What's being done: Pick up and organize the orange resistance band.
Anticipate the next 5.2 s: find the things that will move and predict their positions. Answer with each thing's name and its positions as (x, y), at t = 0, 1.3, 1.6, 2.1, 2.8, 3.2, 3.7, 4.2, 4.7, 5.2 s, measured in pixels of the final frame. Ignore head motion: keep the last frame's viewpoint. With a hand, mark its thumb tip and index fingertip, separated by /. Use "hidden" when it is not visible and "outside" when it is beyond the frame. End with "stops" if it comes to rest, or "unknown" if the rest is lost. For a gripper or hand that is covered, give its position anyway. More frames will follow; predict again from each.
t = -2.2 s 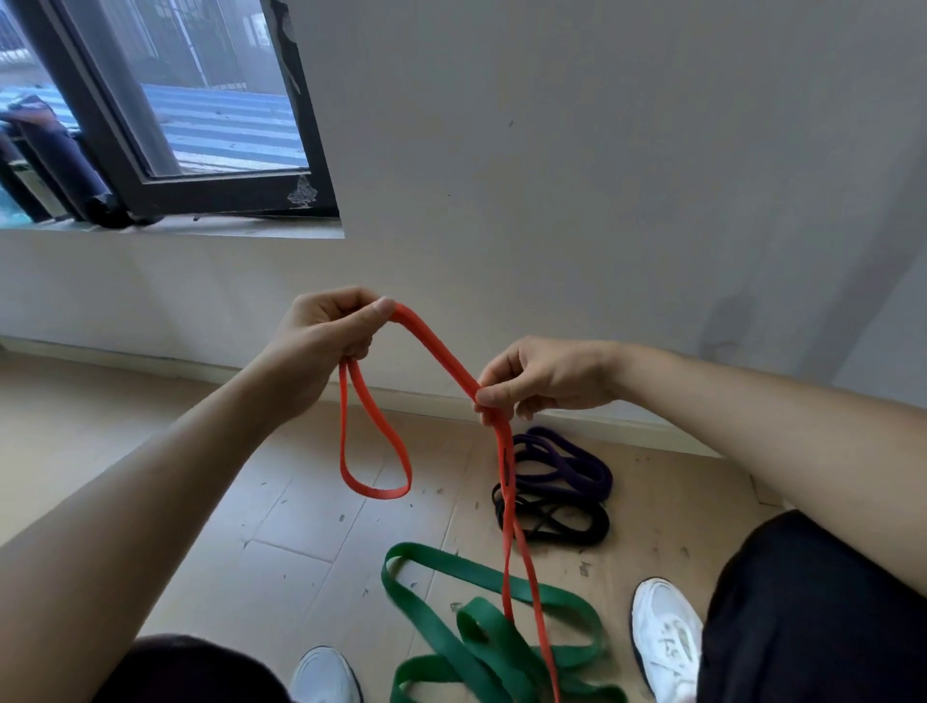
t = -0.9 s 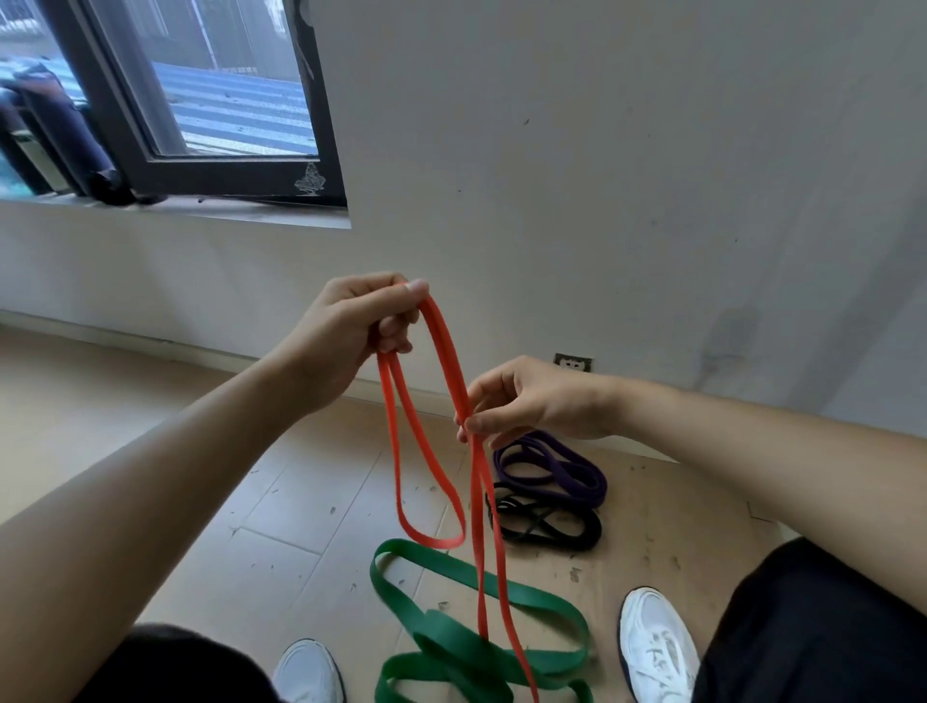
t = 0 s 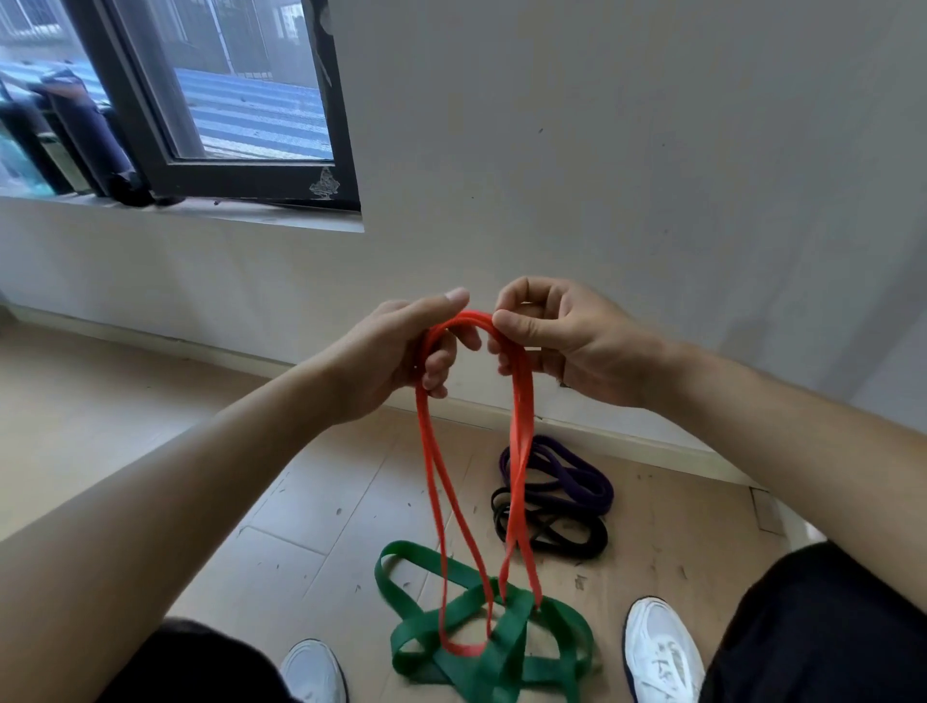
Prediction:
orange resistance band: (519, 377) (438, 341) (433, 365) (403, 531) (430, 590) (418, 598) (418, 597) (428, 508) (381, 301) (461, 276)
green resistance band: (492, 623) (492, 623) (492, 623) (492, 623) (485, 614) (476, 606) (480, 582) (480, 591) stops
left hand: (469, 297)/(476, 349) (381, 230)/(397, 273) (381, 253)/(389, 295) (400, 461)/(379, 498) (420, 541)/(400, 573) (411, 556)/(389, 591) (410, 556)/(391, 589) (408, 461)/(397, 496) (343, 281)/(358, 324) (440, 270)/(437, 288)
right hand: (498, 324)/(493, 322) (455, 384)/(444, 380) (451, 446)/(434, 438) (484, 553)/(469, 546) (507, 592)/(494, 599) (482, 600)/(476, 583) (454, 536)/(448, 518) (408, 466)/(384, 495) (404, 333)/(393, 332) (459, 304)/(452, 283)

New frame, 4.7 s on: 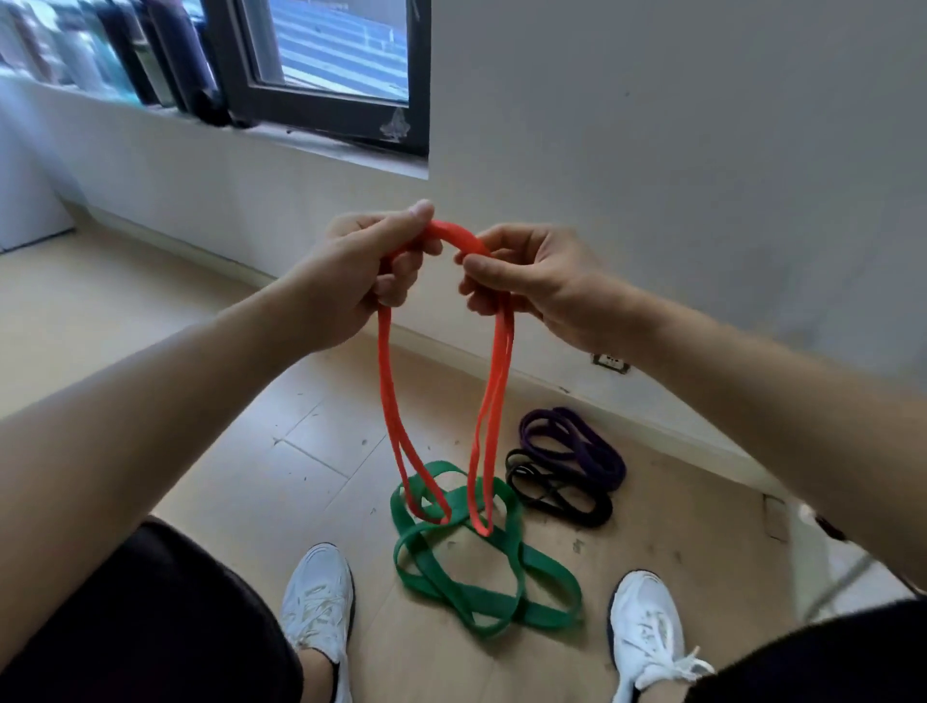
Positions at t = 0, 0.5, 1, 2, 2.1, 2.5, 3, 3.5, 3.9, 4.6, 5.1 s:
orange resistance band: (456, 236) (533, 224) (561, 227) (545, 255) (542, 255) (540, 252) (550, 255) (542, 255) (526, 283) (530, 273) (520, 277)
left hand: (426, 212)/(433, 254) (517, 213)/(508, 233) (548, 201)/(547, 226) (535, 232)/(534, 250) (530, 220)/(532, 239) (527, 220)/(528, 242) (537, 224)/(537, 229) (522, 214)/(530, 221) (554, 301)/(553, 288) (482, 225)/(480, 226) (495, 232)/(493, 232)
right hand: (472, 269)/(460, 268) (526, 251)/(521, 231) (573, 256)/(551, 255) (557, 267)/(538, 259) (545, 295)/(529, 266) (551, 277)/(536, 276) (546, 289)/(532, 272) (542, 299)/(535, 287) (544, 326)/(538, 308) (588, 323)/(576, 320) (582, 349)/(568, 352)

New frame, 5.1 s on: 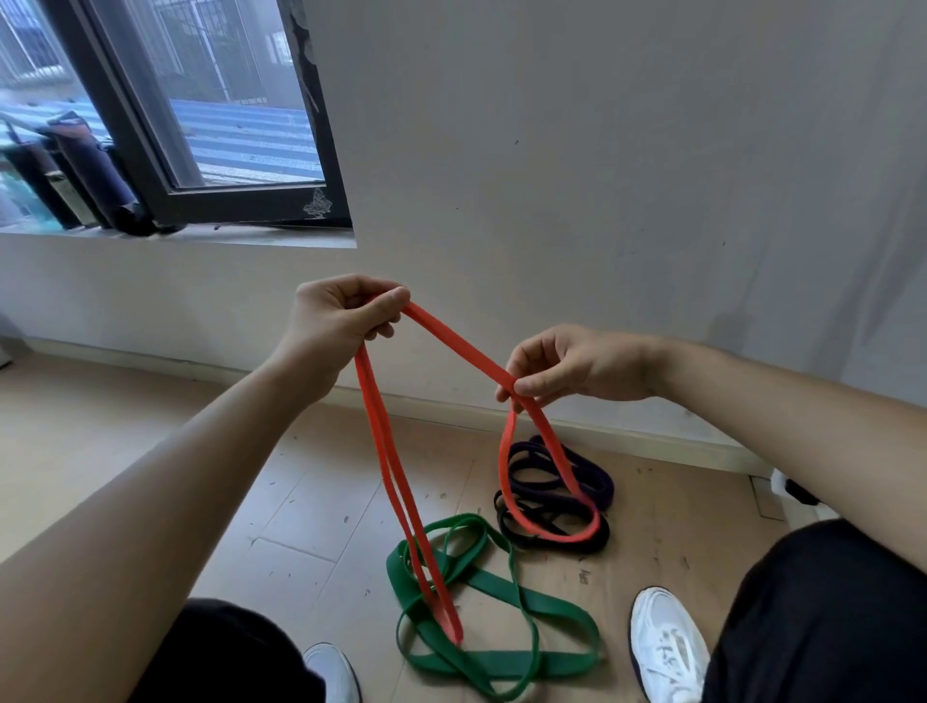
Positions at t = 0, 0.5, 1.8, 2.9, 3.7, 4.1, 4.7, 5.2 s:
orange resistance band: (442, 332) (437, 327) (457, 296) (378, 290) (391, 276) (463, 347) (455, 317) (478, 298)
left hand: (404, 296)/(405, 294) (387, 290)/(390, 289) (419, 253)/(429, 294) (336, 248)/(357, 280) (359, 249)/(371, 291) (451, 306)/(451, 346) (450, 343)/(458, 354) (436, 341)/(444, 339)
right hand: (519, 387)/(506, 392) (509, 385)/(504, 365) (512, 401)/(496, 392) (544, 330)/(527, 342) (578, 397)/(569, 393) (492, 366)/(473, 338) (499, 292)/(491, 298) (570, 264)/(559, 268)

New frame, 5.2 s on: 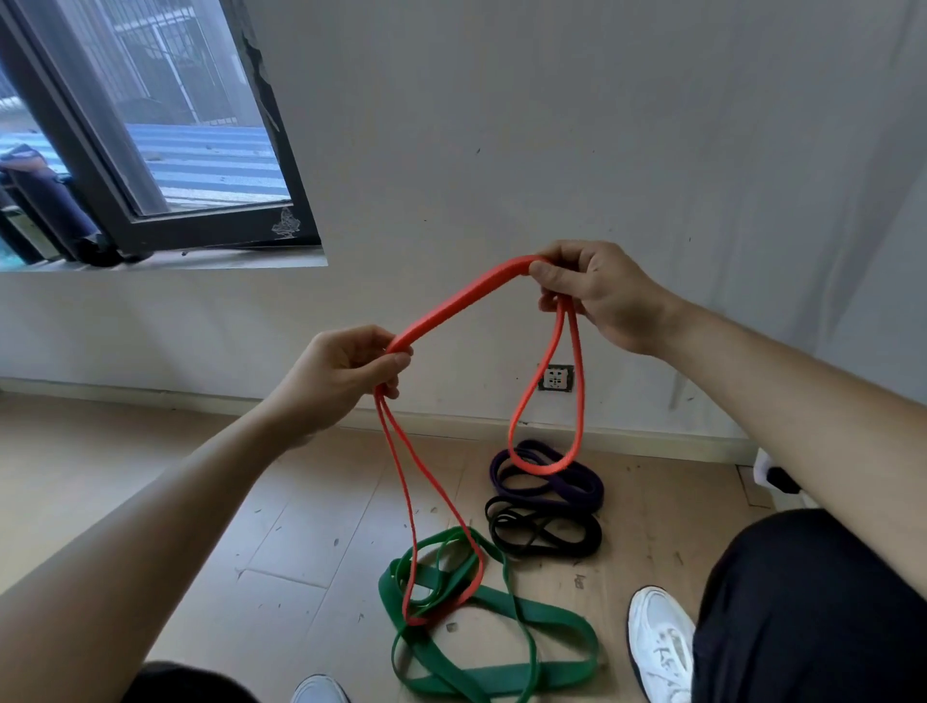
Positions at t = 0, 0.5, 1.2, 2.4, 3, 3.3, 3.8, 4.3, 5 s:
orange resistance band: (442, 313) (461, 314) (463, 331) (468, 355) (503, 378) (514, 379) (470, 362) (476, 349) (473, 350)
left hand: (402, 361)/(411, 358) (444, 332)/(448, 322) (450, 338)/(453, 334) (487, 372)/(487, 341) (525, 404)/(528, 401) (540, 409)/(530, 410) (485, 383)/(485, 380) (484, 363)/(488, 356) (470, 384)/(474, 376)
right hand: (532, 273)/(522, 278) (478, 325)/(471, 327) (452, 350)/(448, 338) (484, 289)/(474, 281) (568, 234)/(553, 232) (602, 197)/(587, 194) (649, 274)/(641, 254) (529, 396)/(514, 359) (522, 312)/(515, 317)

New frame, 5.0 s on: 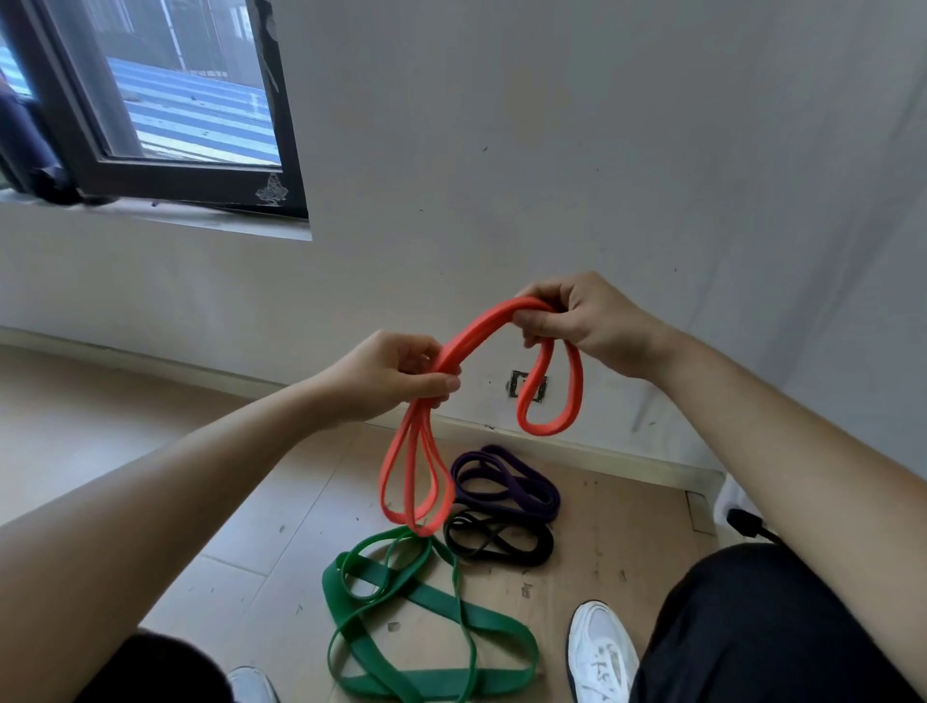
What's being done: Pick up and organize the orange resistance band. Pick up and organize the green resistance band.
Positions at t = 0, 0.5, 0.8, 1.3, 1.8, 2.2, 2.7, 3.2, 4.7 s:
orange resistance band: (461, 348) (487, 353) (476, 357) (467, 376) (465, 370) (476, 399) (495, 487) (530, 546) (546, 568)
left hand: (453, 382)/(458, 375) (485, 366)/(488, 358) (482, 378)/(480, 364) (519, 406)/(515, 365) (483, 402)/(483, 383) (487, 422)/(493, 419) (458, 520)/(472, 483) (513, 579)/(516, 567) (440, 612)/(440, 594)
right hand: (516, 316)/(507, 320) (493, 382)/(484, 365) (483, 372)/(481, 362) (512, 309)/(497, 302) (582, 313)/(569, 299) (512, 459)/(491, 352) (526, 498)/(516, 481) (551, 578)/(552, 565) (512, 622)/(508, 583)

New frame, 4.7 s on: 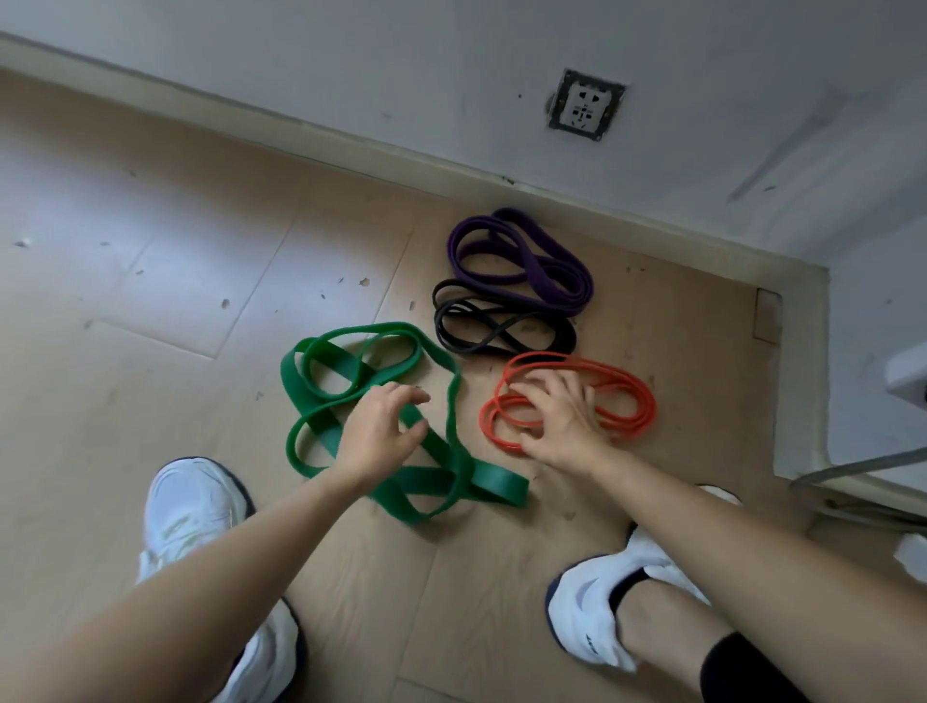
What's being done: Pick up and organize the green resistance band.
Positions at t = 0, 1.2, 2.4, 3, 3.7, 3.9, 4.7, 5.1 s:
orange resistance band: (577, 399) (578, 439) stops
green resistance band: (398, 428) (170, 527) (70, 282) (200, 346) (186, 249) (96, 263) (134, 167) (266, 123)
left hand: (425, 420)/(426, 399) (57, 341)/(157, 316) unknown
right hand: (514, 435)/(513, 390) (251, 358)/(263, 273) unknown

